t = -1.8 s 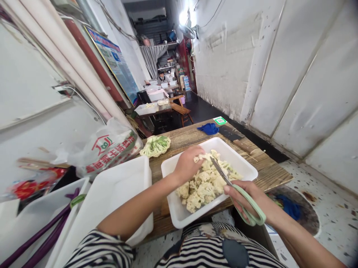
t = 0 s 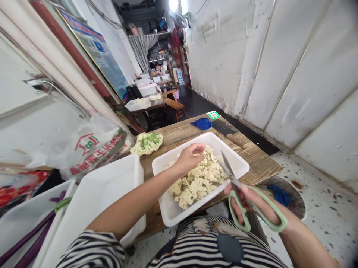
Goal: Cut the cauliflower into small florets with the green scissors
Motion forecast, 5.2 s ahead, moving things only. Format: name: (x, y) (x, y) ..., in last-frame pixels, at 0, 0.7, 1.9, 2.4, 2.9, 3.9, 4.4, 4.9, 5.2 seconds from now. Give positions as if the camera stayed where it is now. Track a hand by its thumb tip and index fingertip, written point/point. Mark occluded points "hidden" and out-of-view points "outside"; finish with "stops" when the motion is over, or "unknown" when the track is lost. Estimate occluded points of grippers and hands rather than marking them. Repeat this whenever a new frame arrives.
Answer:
green-handled scissors: (239, 188) (266, 192) (229, 189) (230, 191) (229, 193) (233, 156) (229, 156) (225, 156) (222, 155)
cauliflower floret: hidden (230, 165) (203, 147) (209, 150) (210, 152) (211, 152) (213, 155) (208, 156) (207, 157)
left hand: (207, 158)/(207, 148) (232, 170)/(232, 164) (202, 149)/(204, 139) (207, 153)/(210, 142) (208, 154)/(213, 144) (211, 156)/(214, 143) (214, 161)/(218, 146) (212, 164)/(215, 150) (211, 164)/(213, 153)
right hand: (241, 184)/(228, 193) (268, 189)/(247, 193) (223, 191)/(217, 192) (224, 193)/(226, 208) (222, 194)/(227, 213) (214, 161)/(225, 154) (212, 163)/(222, 154) unknown

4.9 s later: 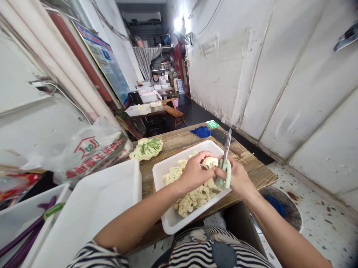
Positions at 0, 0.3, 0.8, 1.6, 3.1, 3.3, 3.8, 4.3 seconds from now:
green-handled scissors: (226, 162) (223, 162) (226, 161) (234, 155) (229, 189) (229, 190) (242, 193) (240, 194)
cauliflower floret: (210, 162) (208, 163) (202, 162) hidden hidden hidden hidden hidden
left hand: (213, 170)/(216, 157) (212, 170)/(214, 159) (201, 170)/(208, 156) (214, 182)/(218, 174) (200, 165)/(201, 158) (203, 167)/(205, 160) (204, 158)/(201, 153) (200, 162)/(200, 155)

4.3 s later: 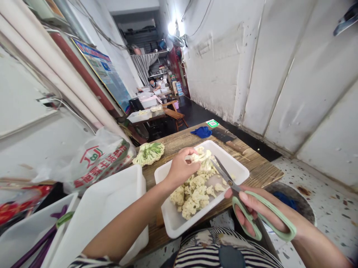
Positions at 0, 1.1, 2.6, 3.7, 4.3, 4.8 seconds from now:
green-handled scissors: (240, 194) (229, 195) (233, 184) (303, 197) (315, 220) (298, 214)
large cauliflower piece: (200, 158) (205, 161) (207, 156) (285, 162) (317, 192) (305, 194)
left hand: (199, 163)/(198, 156) (202, 166)/(205, 160) (212, 158)/(207, 150) (276, 172)/(292, 160) (309, 197)/(319, 192) (299, 199)/(305, 194)
right hand: (238, 194)/(232, 207) (219, 195)/(223, 208) (221, 181)/(232, 192) (289, 187)/(291, 205) (305, 210)/(297, 209) (290, 204)/(284, 202)

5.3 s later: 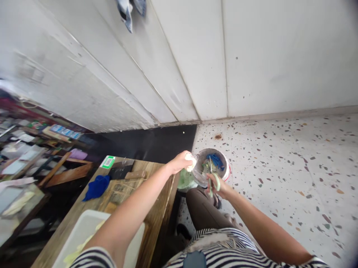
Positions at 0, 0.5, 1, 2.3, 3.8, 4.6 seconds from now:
green-handled scissors: (210, 180) (149, 210) outside outside outside outside
large cauliflower piece: (168, 183) (90, 238) outside outside outside outside
right hand: (202, 177)/(202, 176) (127, 231)/(136, 206) outside outside outside outside

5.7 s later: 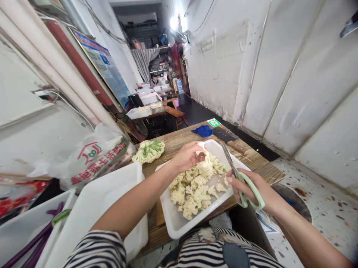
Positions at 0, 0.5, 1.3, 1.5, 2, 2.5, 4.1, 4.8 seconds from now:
green-handled scissors: (237, 175) (230, 187) (227, 197) (226, 195) (225, 193) (239, 181) (237, 195) (238, 196)
left hand: (204, 150)/(205, 145) (203, 152)/(201, 142) (200, 156)/(203, 145) (201, 157)/(203, 146) (201, 158)/(203, 148) (201, 145)/(198, 152) (204, 158)/(208, 153) (207, 159)/(213, 156)
right hand: (226, 180)/(227, 181) (229, 190)/(216, 192) (223, 199)/(217, 209) (220, 196)/(216, 206) (215, 196)/(226, 209) (237, 175)/(225, 183) (230, 200)/(231, 207) (230, 202)/(238, 213)

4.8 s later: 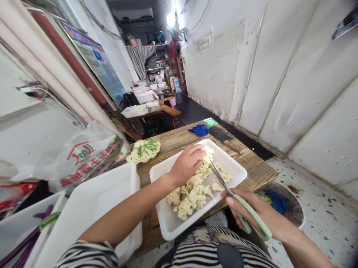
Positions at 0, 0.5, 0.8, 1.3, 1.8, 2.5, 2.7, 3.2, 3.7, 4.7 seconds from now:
green-handled scissors: (233, 196) (233, 195) (234, 195) (237, 195) (236, 181) (220, 149) (221, 148) (241, 171) (239, 180) (242, 186)
stemmed cauliflower floret: (207, 154) (209, 157) (210, 157) (208, 157) (196, 153) hidden hidden hidden hidden hidden
left hand: (202, 158)/(209, 156) (205, 162)/(211, 159) (206, 163)/(210, 160) (206, 165)/(210, 161) (196, 154)/(196, 152) (195, 156)/(199, 151) (199, 157)/(204, 154) (195, 194)/(194, 189) (194, 179)/(200, 166) (187, 178)/(197, 174)
right hand: (224, 202)/(232, 213) (224, 201)/(229, 210) (224, 202)/(231, 210) (226, 203)/(236, 209) (229, 182)/(225, 183) (215, 152)/(220, 156) (214, 152)/(223, 157) (231, 173)/(232, 175) (230, 183)/(231, 184) (234, 191)/(229, 189)

